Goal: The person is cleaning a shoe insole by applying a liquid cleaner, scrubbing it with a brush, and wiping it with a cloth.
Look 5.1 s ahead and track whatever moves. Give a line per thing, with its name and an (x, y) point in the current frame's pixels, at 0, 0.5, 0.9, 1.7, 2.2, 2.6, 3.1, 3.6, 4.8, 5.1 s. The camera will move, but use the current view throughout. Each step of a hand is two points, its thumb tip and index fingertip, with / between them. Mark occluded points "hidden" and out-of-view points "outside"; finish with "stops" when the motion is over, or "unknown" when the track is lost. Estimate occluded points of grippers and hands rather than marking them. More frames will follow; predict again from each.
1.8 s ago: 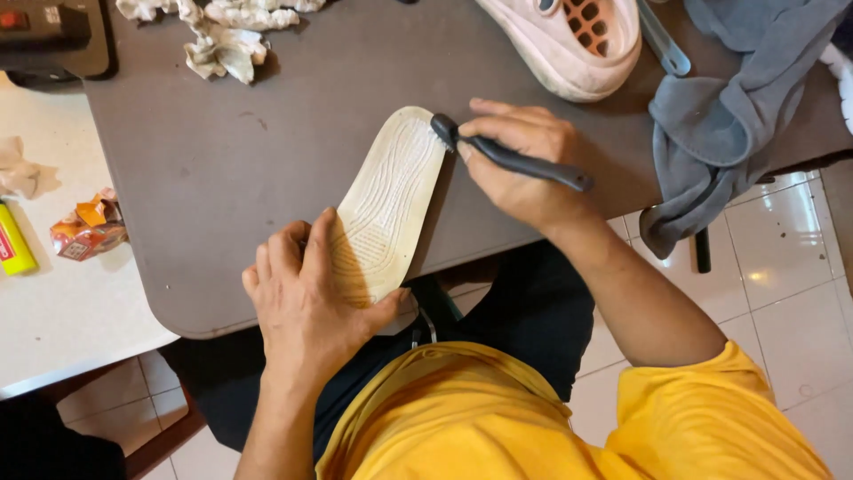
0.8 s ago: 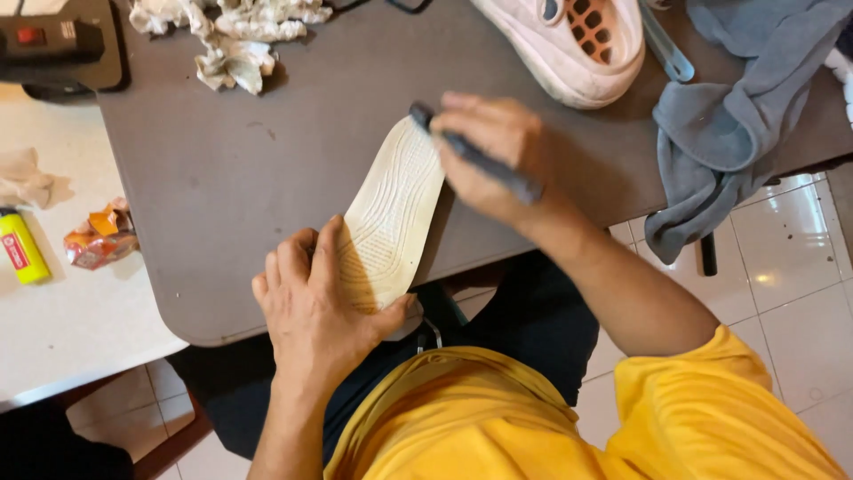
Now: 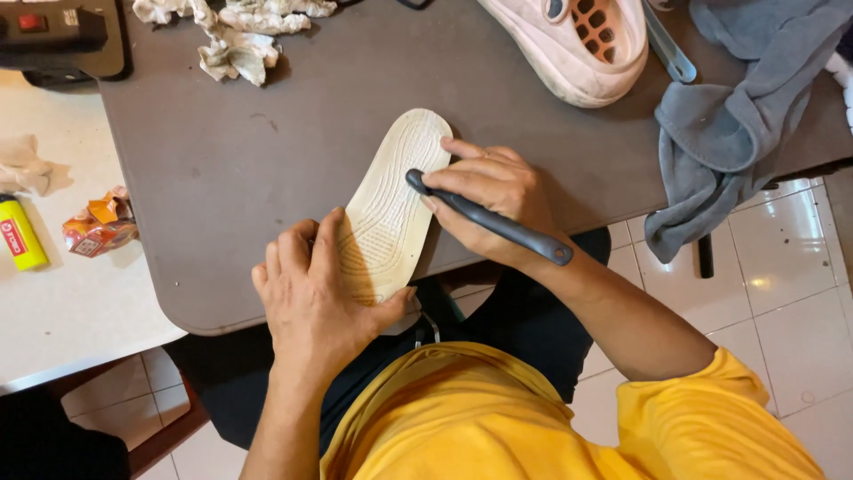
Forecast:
dark gray cleaning brush: (488, 220) (493, 261) (520, 171) (480, 252) (501, 171) (460, 242) (471, 143) (441, 195) (475, 129) (512, 163)
right hand: (424, 200)/(427, 192) (435, 216)/(430, 215) (448, 173)/(447, 168) (428, 209)/(427, 208) (442, 158)/(443, 158) (409, 200)/(405, 198) (414, 138)/(411, 137) (387, 182)/(380, 182) (429, 120)/(429, 111) (453, 141)/(454, 132)

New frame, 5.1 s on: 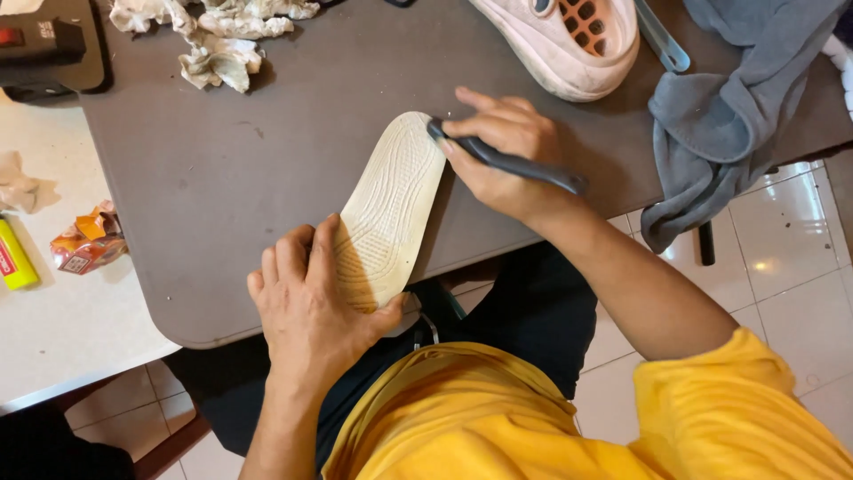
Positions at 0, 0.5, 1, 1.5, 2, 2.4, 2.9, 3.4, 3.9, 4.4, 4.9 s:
dark gray cleaning brush: (504, 160) (508, 172) (497, 259) (451, 215) (469, 134) (443, 171) (489, 254) (470, 249) (460, 258) (436, 244) (521, 162)
right hand: (442, 139)/(443, 130) (447, 160)/(449, 156) (433, 235)/(425, 232) (406, 181)/(401, 179) (407, 140)/(404, 141) (390, 159)/(386, 151) (415, 225)/(416, 222) (401, 224)/(401, 219) (397, 231)/(397, 229) (381, 221)/(379, 220) (451, 163)/(452, 154)

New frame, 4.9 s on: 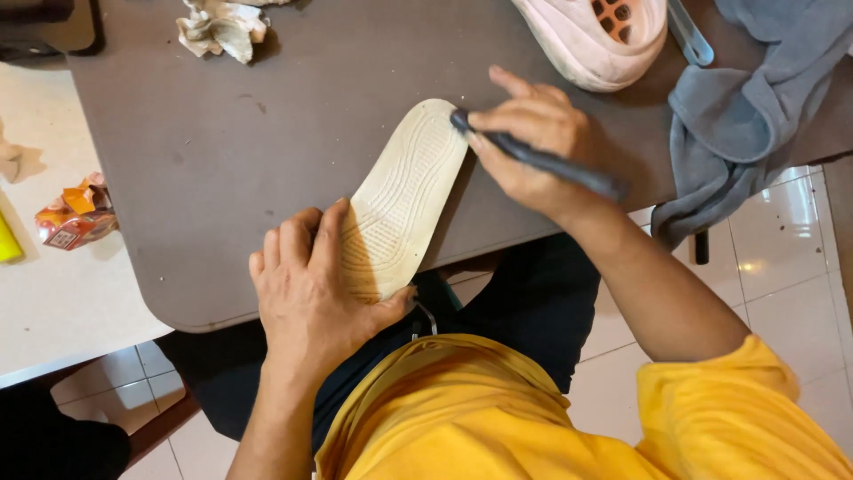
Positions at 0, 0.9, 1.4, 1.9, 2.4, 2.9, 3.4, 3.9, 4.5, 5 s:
dark gray cleaning brush: (536, 156) (478, 208) (480, 168) (478, 204) (474, 136) (484, 122) (489, 171) (488, 86) (489, 95) (482, 153)
cream shoe insole: (401, 201) (397, 202) (397, 202) (395, 196) stops
left hand: (406, 297)/(342, 209) (406, 297)/(341, 209) (407, 293)/(340, 207) (407, 287)/(337, 203) (417, 276)/(337, 203) stops
right hand: (463, 154)/(464, 144) (417, 188)/(410, 181) (423, 143)/(417, 137) (414, 186)/(406, 186) (408, 135)/(403, 131) (415, 134)/(409, 134) (423, 169)/(413, 168) (422, 110)/(415, 105) (424, 117)/(416, 111) (423, 155)/(414, 153)

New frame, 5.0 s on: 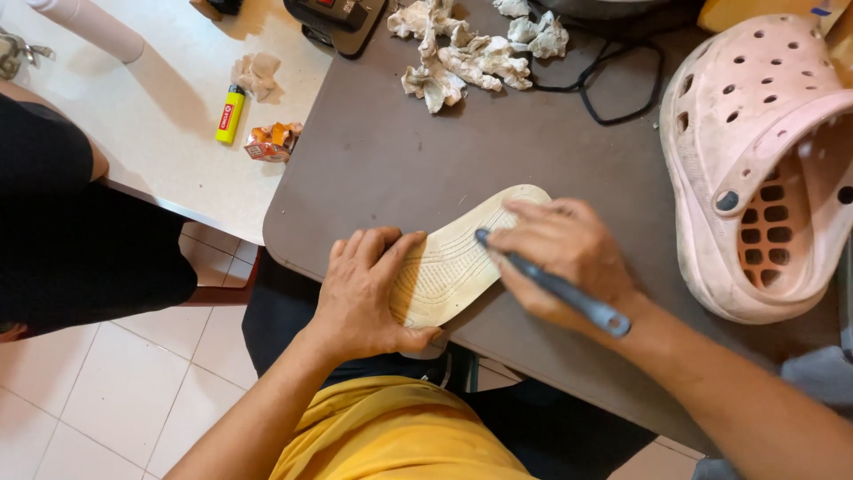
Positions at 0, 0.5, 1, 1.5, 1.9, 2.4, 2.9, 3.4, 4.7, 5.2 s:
dark gray cleaning brush: (550, 281) (561, 261) (561, 266) (515, 299) (502, 292) (505, 267) (564, 281) (568, 227) (537, 312) (559, 260)
right hand: (503, 250)/(496, 244) (518, 229)/(512, 225) (504, 245)/(500, 237) (489, 247)/(485, 244) (471, 244)/(463, 237) (475, 226)/(470, 221) (507, 252)/(508, 247) (532, 195)/(534, 190) (506, 254)/(507, 248) (502, 226)/(505, 224)

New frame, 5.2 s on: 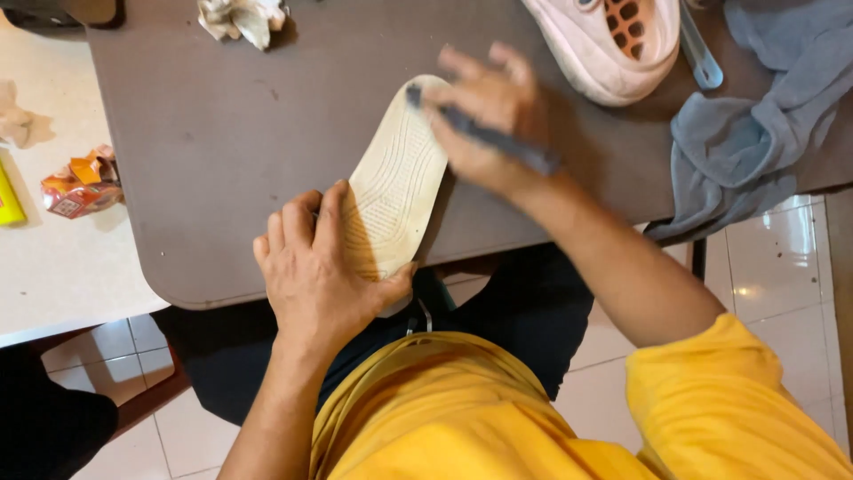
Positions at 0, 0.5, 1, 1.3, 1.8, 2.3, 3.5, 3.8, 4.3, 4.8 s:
dark gray cleaning brush: (482, 133) (478, 235) (524, 162) (505, 216) (500, 24) stops
gray cloth: (753, 117) (753, 117) (753, 117) (753, 117) (753, 117) (763, 149) (468, 232) (463, 237) (466, 235) (489, 238)
right hand: (414, 132)/(417, 128) (424, 190)/(421, 185) (454, 153)/(455, 152) (437, 197)/(432, 194) (576, 101)/(528, 64) (819, 153)/(816, 143) (393, 87)/(410, 61) (397, 152)/(379, 124) (414, 139)/(394, 134) (445, 195)/(438, 176)

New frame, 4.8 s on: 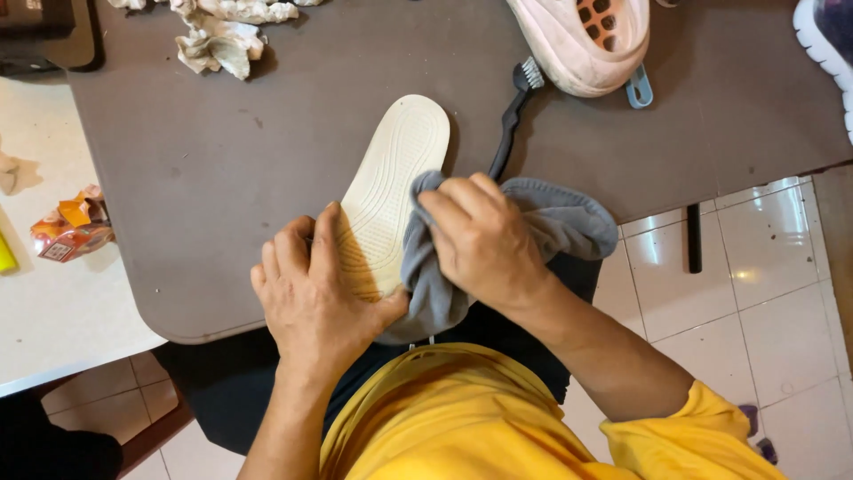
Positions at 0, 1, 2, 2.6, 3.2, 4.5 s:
gray cloth: (480, 247) (449, 234) (459, 236) (448, 240) (446, 265) (758, 104)
cream shoe insole: (389, 196) (375, 202) (384, 203) (374, 205) (384, 201) (391, 202)
right hand: (434, 207)/(425, 188) (412, 124)/(398, 125) (431, 118)/(413, 112) (393, 122)/(371, 114) (361, 186)/(342, 184) (825, 39)/outside

